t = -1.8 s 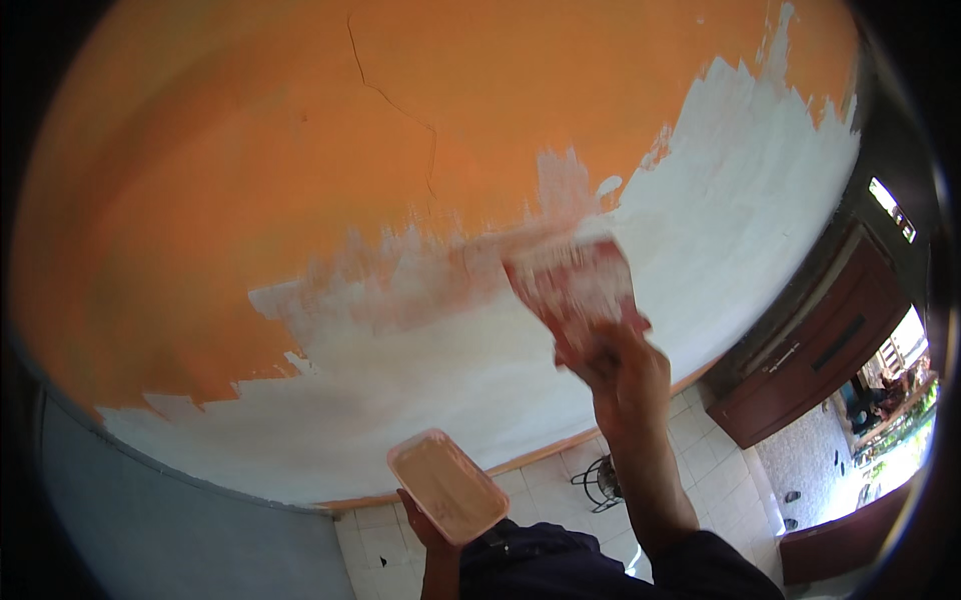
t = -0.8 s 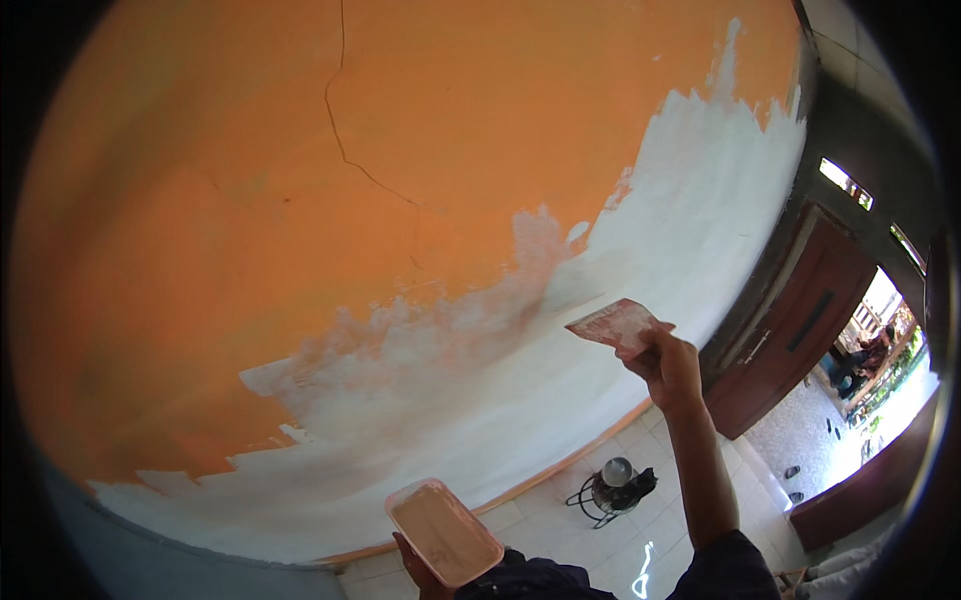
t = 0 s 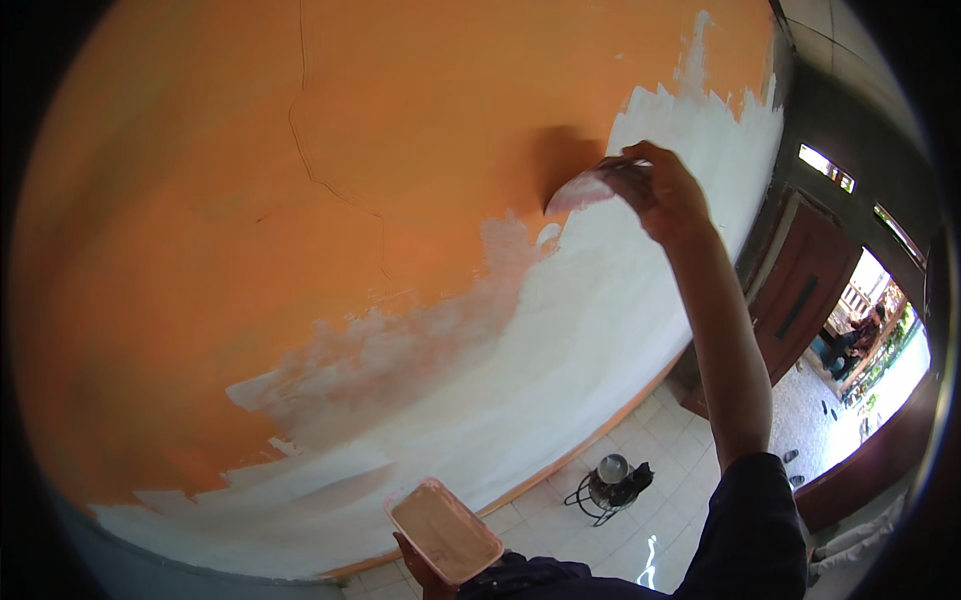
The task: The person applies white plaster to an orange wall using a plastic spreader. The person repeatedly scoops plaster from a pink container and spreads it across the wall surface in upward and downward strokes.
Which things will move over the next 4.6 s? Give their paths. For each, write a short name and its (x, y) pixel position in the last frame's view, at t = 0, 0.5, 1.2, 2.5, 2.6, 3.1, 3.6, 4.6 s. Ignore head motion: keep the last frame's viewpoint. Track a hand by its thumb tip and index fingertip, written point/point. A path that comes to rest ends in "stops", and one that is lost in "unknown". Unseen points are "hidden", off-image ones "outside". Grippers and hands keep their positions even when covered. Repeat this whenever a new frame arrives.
red plastic spreader: (593, 186) (573, 338) (635, 284) (501, 508) (497, 508) (471, 520) (466, 524) (467, 526)
pink plaster container: (444, 531) (443, 535) (450, 538) (445, 539) (446, 538) (461, 541) stops
right hand: (633, 152)/(622, 158) (598, 334)/(592, 335) (671, 297)/(656, 296) (535, 507)/(526, 494) (528, 508)/(524, 488) (491, 518)/(491, 485) (490, 523)/(488, 497) (489, 525)/(489, 499)

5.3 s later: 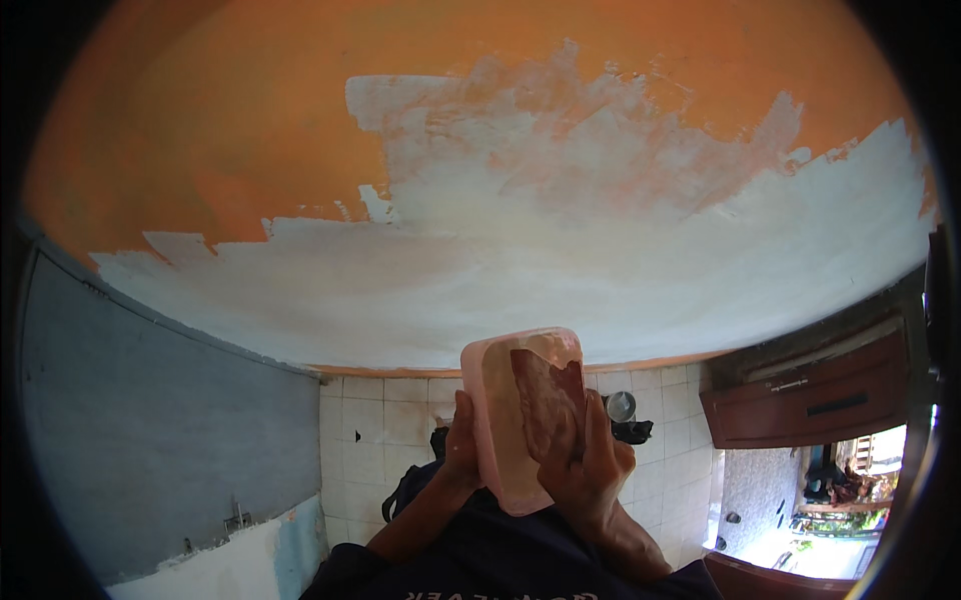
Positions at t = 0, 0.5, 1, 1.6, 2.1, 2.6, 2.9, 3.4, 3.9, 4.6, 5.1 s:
red plastic spreader: (548, 402) (543, 395) (545, 389) (556, 401) (546, 395) (544, 388) (560, 396) (570, 391) (566, 396) (561, 392) (590, 388)
pink plaster container: (524, 420) (525, 418) (525, 416) (527, 418) (525, 417) (523, 414) (521, 412) (522, 409) (524, 414) (519, 411) (509, 402)
right hand: (564, 419)/(590, 380) (559, 403)/(582, 366) (561, 399)/(582, 370) (558, 422)/(578, 411) (553, 413)/(569, 412) (551, 405)/(567, 403) (562, 416)/(580, 403) (568, 416)/(596, 395) (566, 421)/(593, 399) (561, 413)/(578, 391) (588, 416)/(608, 391)

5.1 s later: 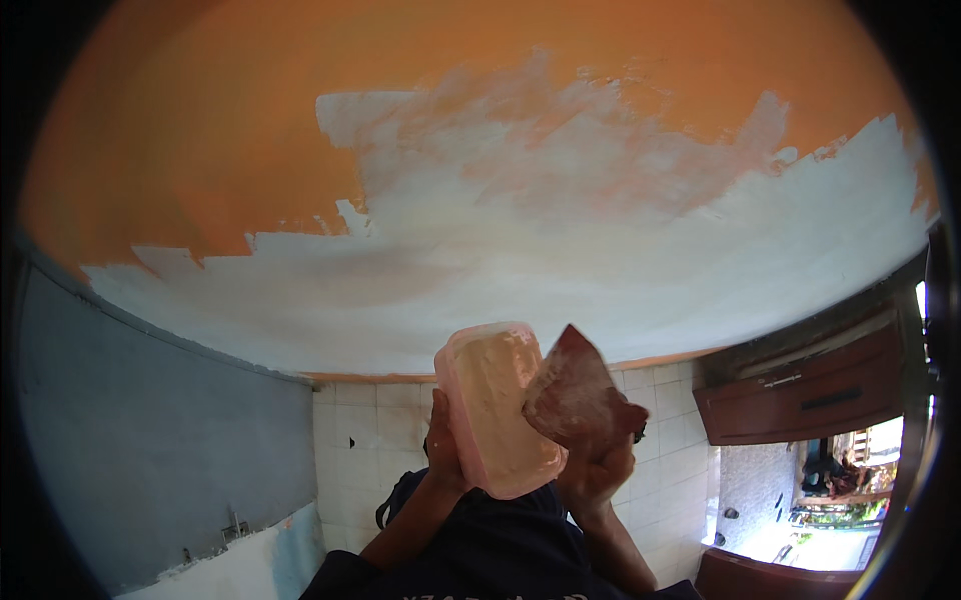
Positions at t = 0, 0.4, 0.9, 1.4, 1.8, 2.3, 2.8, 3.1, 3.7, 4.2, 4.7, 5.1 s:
red plastic spreader: (578, 394) (569, 397) (580, 383) (618, 366) (630, 362) (678, 297) (716, 243) (805, 153) (569, 78) (578, 91) (805, 140) (633, 67)
pink plaster container: (499, 409) (495, 403) (502, 400) (530, 396) (526, 390) (525, 388) (514, 381) (515, 382) (476, 371) (526, 367) (548, 374) (507, 374)
left hand: (435, 391)/(485, 373) (431, 387)/(479, 367) (439, 383)/(486, 365) (468, 372)/(519, 359) (466, 374)/(519, 368) (459, 373)/(518, 362) (434, 369)/(496, 349) (435, 371)/(494, 354) (406, 362)/(458, 347) (447, 347)/(512, 328) (474, 353)/(535, 337) (441, 359)/(496, 343)
right hand: (577, 422)/(597, 397) (567, 423)/(587, 396) (590, 408)/(590, 393) (623, 400)/(616, 385) (628, 395)/(626, 386) (672, 343)/(659, 340) (717, 285)/(699, 291) (762, 188)/(773, 169) (612, 157)/(608, 93) (622, 179)/(617, 122) (805, 201)/(812, 135) (662, 166)/(659, 96)

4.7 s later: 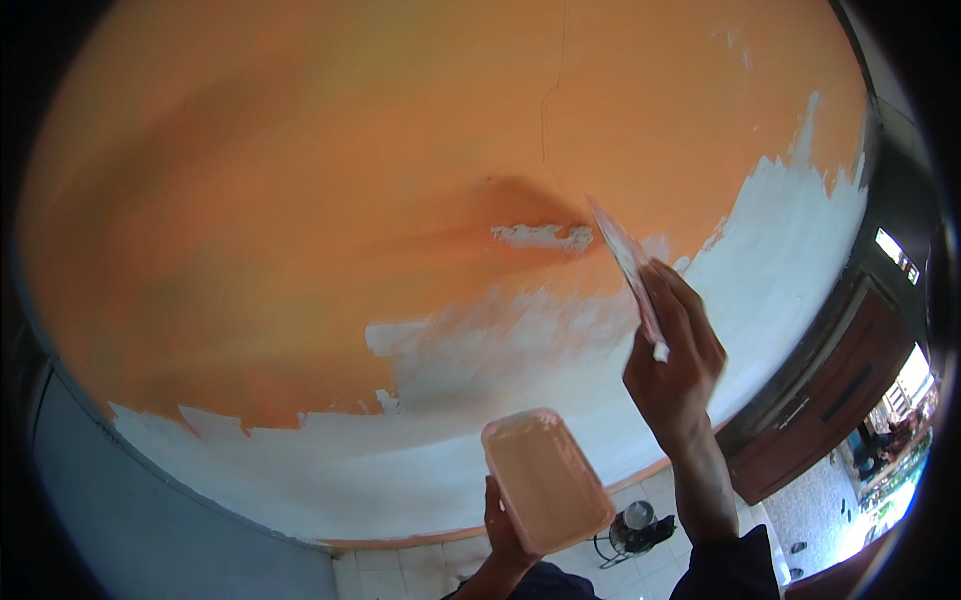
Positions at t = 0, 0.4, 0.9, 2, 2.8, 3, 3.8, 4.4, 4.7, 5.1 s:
red plastic spreader: (634, 282) (539, 276) (521, 339) (532, 326) (535, 343) (548, 361) (575, 293) (573, 328) (563, 275) (554, 357)
pink plaster container: (547, 481) (517, 493) (511, 494) (482, 516) stops
left hand: (488, 480)/(530, 458) (463, 492)/(504, 473) (454, 495)/(495, 474) (430, 515)/(466, 493) (427, 515)/(467, 495) (427, 516)/(463, 497) (429, 516)/(462, 500) (430, 522)/(462, 507) (427, 523)/(456, 508) (430, 523)/(464, 508)
right hand: (646, 313)/(635, 278) (569, 327)/(555, 290) (540, 379)/(527, 348) (557, 367)/(544, 336) (568, 383)/(555, 353) (575, 391)/(570, 366) (617, 336)/(612, 315) (602, 367)/(598, 337) (585, 320)/(578, 278) (589, 388)/(573, 357)

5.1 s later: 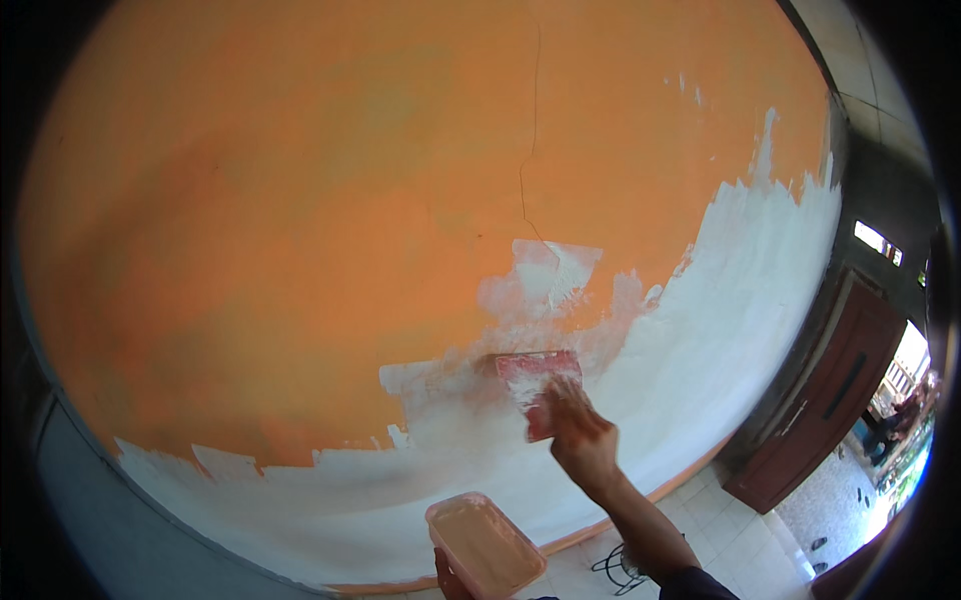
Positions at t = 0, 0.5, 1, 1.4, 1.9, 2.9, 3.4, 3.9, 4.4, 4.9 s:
red plastic spreader: (541, 387) (630, 303) (564, 437) (544, 364) (568, 469) (526, 563) (523, 563) (513, 557) (523, 556) (526, 566)
pink plaster container: (485, 547) (482, 552) (479, 552) (484, 553) (485, 561) (504, 584) stops
left hand: (440, 552)/(471, 537) (435, 557)/(466, 539) (427, 557)/(462, 535) (431, 555)/(465, 534) (431, 558)/(467, 534) (444, 581)/(484, 562) (450, 581)/(490, 562) (448, 579)/(485, 560) stops
right hand: (576, 412)/(558, 384) (633, 333)/(636, 311) (601, 428)/(589, 425) (560, 400)/(554, 373) (594, 488)/(589, 471) (546, 562)/(544, 547) (538, 568)/(539, 550) (528, 558)/(529, 542) (537, 559)/(540, 545) (541, 566)/(546, 550)

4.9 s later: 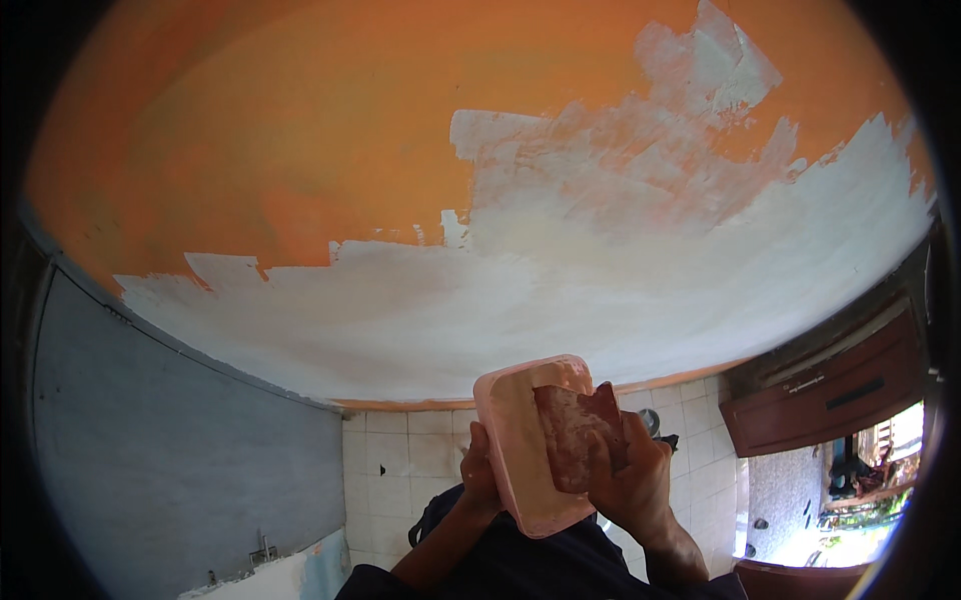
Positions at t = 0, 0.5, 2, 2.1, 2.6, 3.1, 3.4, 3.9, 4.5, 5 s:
red plastic spreader: (578, 433) (571, 424) (553, 403) (550, 410) (577, 420) (530, 430) (521, 429) (541, 418) (530, 421) (516, 436)
pink plaster container: (539, 446) (537, 443) (540, 439) (540, 441) (537, 442) (529, 446) (521, 449) (517, 444) (524, 445) (535, 433)
left hand: (467, 424)/(519, 405) (470, 423)/(521, 404) (476, 422)/(521, 401) (476, 423)/(521, 401) (467, 420)/(519, 397) (456, 423)/(508, 400) stops
right hand: (595, 439)/(606, 419) (588, 432)/(595, 426) (561, 416)/(575, 405) (554, 424)/(564, 408) (591, 425)/(600, 424) (544, 441)/(554, 402) (529, 444)/(547, 399) (548, 437)/(562, 433) (538, 445)/(544, 414) (519, 456)/(528, 432)

